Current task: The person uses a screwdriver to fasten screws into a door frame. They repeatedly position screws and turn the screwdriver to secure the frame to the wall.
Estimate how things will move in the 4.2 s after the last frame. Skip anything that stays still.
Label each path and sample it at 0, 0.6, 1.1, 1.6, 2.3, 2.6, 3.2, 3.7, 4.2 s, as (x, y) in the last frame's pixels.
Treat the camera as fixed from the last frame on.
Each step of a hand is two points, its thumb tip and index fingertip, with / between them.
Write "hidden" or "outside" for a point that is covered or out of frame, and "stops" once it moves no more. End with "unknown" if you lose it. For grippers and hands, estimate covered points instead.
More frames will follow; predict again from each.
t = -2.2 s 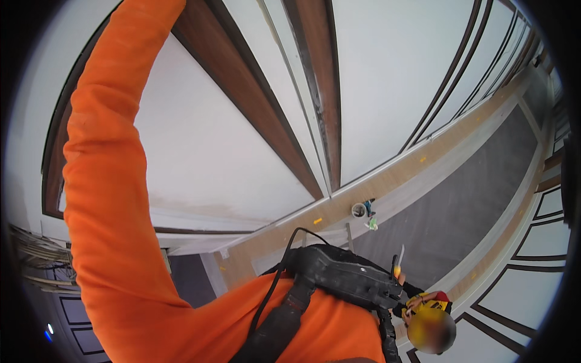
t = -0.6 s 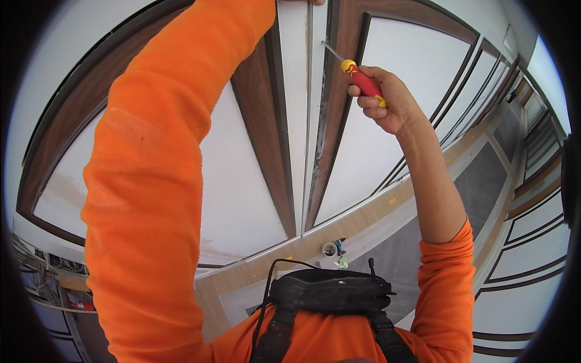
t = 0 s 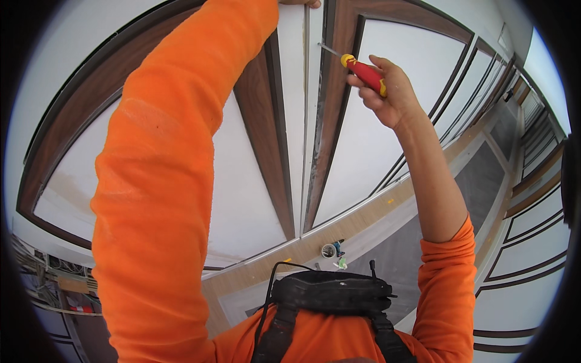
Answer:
red and yellow screwdriver: (354, 66) (355, 62) (351, 64) (348, 57) (354, 67) (346, 63) (339, 62) (345, 61) (359, 59)
right hand: (370, 56)/(357, 62) (375, 64)/(366, 71) (366, 62)/(359, 73) (354, 62)/(360, 52) (367, 60)/(356, 71) (357, 73)/(358, 56) (356, 65)/(359, 69) (358, 67)/(362, 73) (380, 56)/(370, 58)

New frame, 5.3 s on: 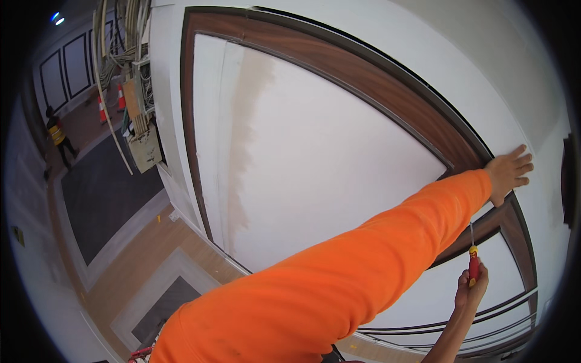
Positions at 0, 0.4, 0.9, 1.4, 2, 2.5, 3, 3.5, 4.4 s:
left hand: (502, 197)/(528, 179) (504, 196)/(527, 179) (502, 198)/(526, 180) (509, 200)/(529, 183) (516, 217)/(525, 196) (479, 234)/(477, 241) (477, 233)/(477, 237) (475, 231)/(476, 234) (470, 229)/(474, 234)
right hand: (485, 261)/(477, 255) (481, 253)/(483, 247) (469, 253)/(479, 257) (484, 256)/(475, 256) (491, 248)/(489, 245) (493, 255)/(484, 256) (484, 261)/(469, 266) (475, 262)/(463, 267) (467, 262)/(473, 271)

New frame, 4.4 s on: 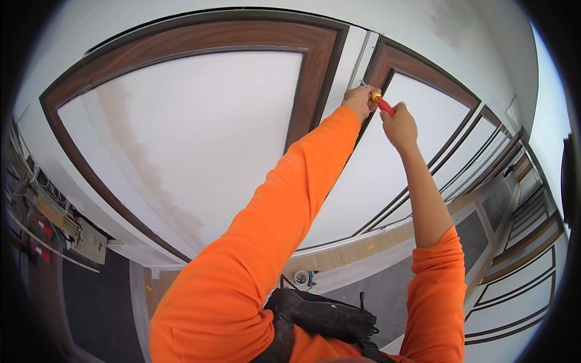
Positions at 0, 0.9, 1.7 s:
right hand: (380, 110)/(393, 114) (395, 104)/(387, 114) (391, 105)/(396, 104)

